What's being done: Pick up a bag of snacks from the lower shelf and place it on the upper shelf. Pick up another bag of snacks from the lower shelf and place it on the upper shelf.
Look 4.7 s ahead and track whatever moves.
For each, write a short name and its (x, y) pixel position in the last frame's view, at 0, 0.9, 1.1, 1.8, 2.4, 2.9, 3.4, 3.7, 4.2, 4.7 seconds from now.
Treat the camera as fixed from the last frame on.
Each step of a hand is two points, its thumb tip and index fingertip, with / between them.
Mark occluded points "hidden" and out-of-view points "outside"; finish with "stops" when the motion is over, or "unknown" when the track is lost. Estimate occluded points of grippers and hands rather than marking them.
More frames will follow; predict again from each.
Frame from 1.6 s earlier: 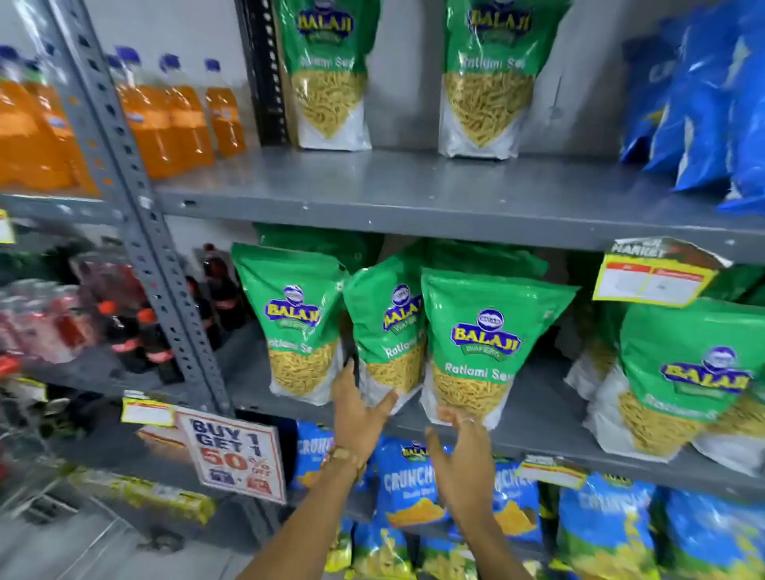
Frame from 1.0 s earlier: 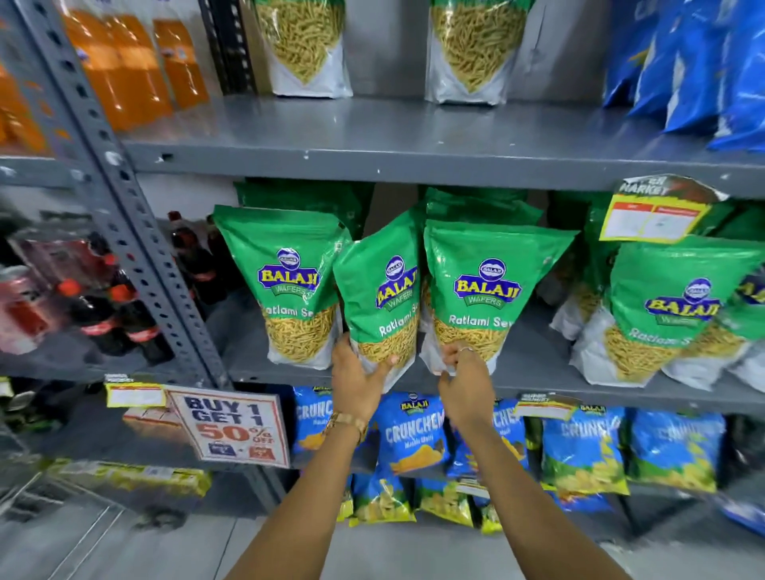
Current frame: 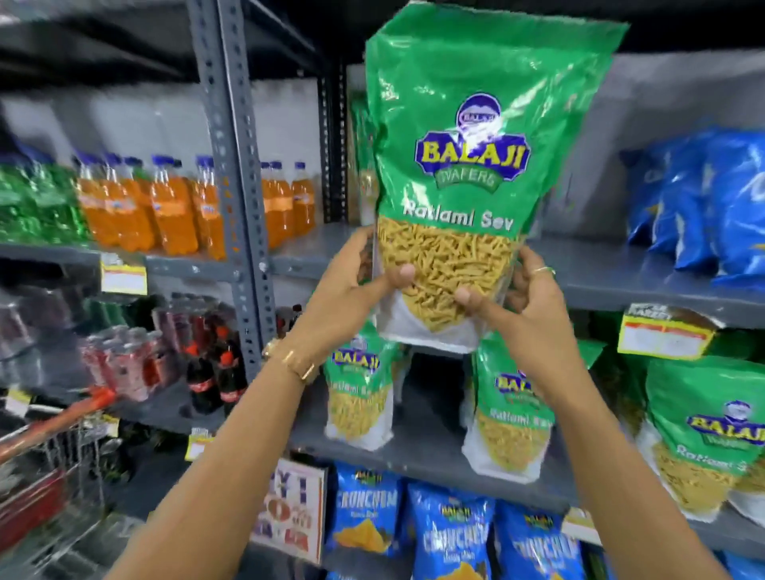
green Balaji Ratlami Sev bag: (464, 179) (382, 151) (377, 151) (376, 160) stops
green Balaji Ratlami Sev bag: (757, 467) (757, 467) (757, 467) (757, 467) (757, 467) outside outside outside outside (577, 155)
left hand: (416, 266)/(402, 228) (361, 192)/(351, 184) (358, 192)/(342, 191) (406, 190)/(371, 157) (739, 495)/(750, 440) (682, 499)/(720, 442) (690, 502)/(732, 448) outside outside (587, 241)/(549, 192)
right hand: (454, 295)/(484, 247) (379, 202)/(402, 178) (375, 200)/(397, 177) (457, 198)/(466, 181) outside (745, 464)/outside outside outside outside (585, 222)/(597, 190)

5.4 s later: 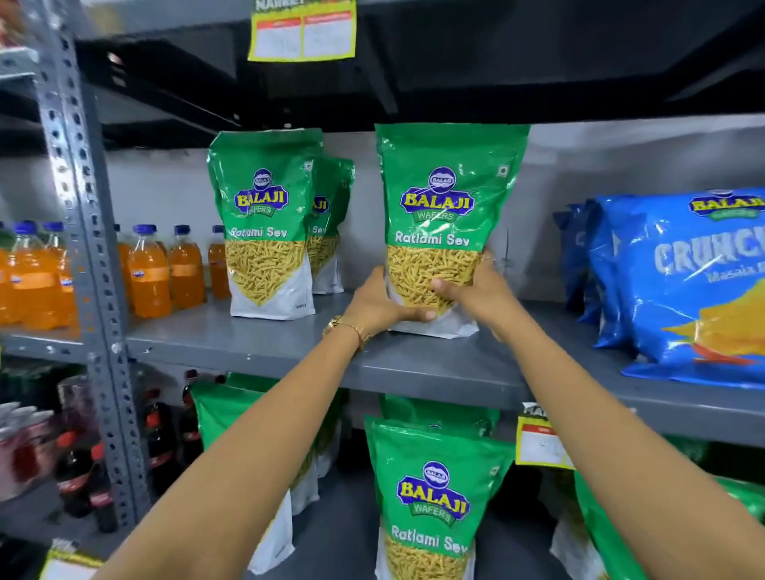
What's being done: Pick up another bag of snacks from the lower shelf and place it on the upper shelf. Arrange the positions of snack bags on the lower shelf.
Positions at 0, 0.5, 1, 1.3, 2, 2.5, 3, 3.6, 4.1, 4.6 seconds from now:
green Balaji Ratlami Sev bag: (440, 227) (426, 294) stops
green Balaji Ratlami Sev bag: (239, 460) (239, 460) (250, 470) (274, 479) (269, 477) (236, 485) stops
green Balaji Ratlami Sev bag: (433, 505) (433, 505) (433, 505) (433, 505) (433, 505) (433, 505) (427, 508) (429, 512) (411, 511) (411, 511)
left hand: (437, 314)/(402, 273) (223, 397)/(238, 395) (189, 431)/(205, 416) (221, 432)/(250, 440) (220, 440)/(244, 448) (270, 528)/(276, 489) (377, 481)/(405, 487) (381, 484)/(407, 493) outside/(368, 539) (569, 532)/(585, 527)
right hand: (427, 287)/(465, 253) (301, 416)/(291, 411) (321, 439)/(334, 438) (322, 442)/(310, 446) (333, 448)/(332, 450) (412, 539)/(382, 539) (471, 499)/(440, 496) (467, 506)/(438, 506) outside/(513, 569) (744, 551)/(731, 551)

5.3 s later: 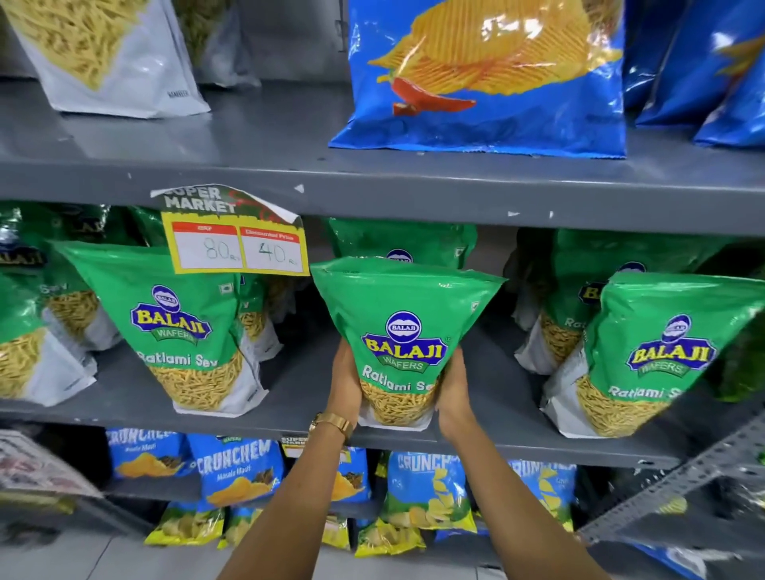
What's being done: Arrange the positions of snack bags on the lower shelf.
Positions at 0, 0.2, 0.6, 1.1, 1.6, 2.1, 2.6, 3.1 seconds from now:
green Balaji Ratlami Sev bag: (655, 356) (655, 356) (655, 356) (655, 356) (655, 356) (604, 346) (605, 347) (615, 348)
left hand: (365, 330)/(379, 331) (369, 335)/(380, 335) (357, 337)/(371, 332) (484, 416)/(458, 357) (548, 353)/(522, 332) (583, 344)/(584, 350) (559, 352)/(582, 354) (546, 343)/(561, 338)
right hand: (443, 340)/(420, 339) (438, 339)/(416, 336) (445, 338)/(424, 330) (568, 387)/(574, 364) (721, 371)/(689, 351) (648, 339)/(619, 344) (651, 349)/(624, 348) (695, 372)/(664, 362)

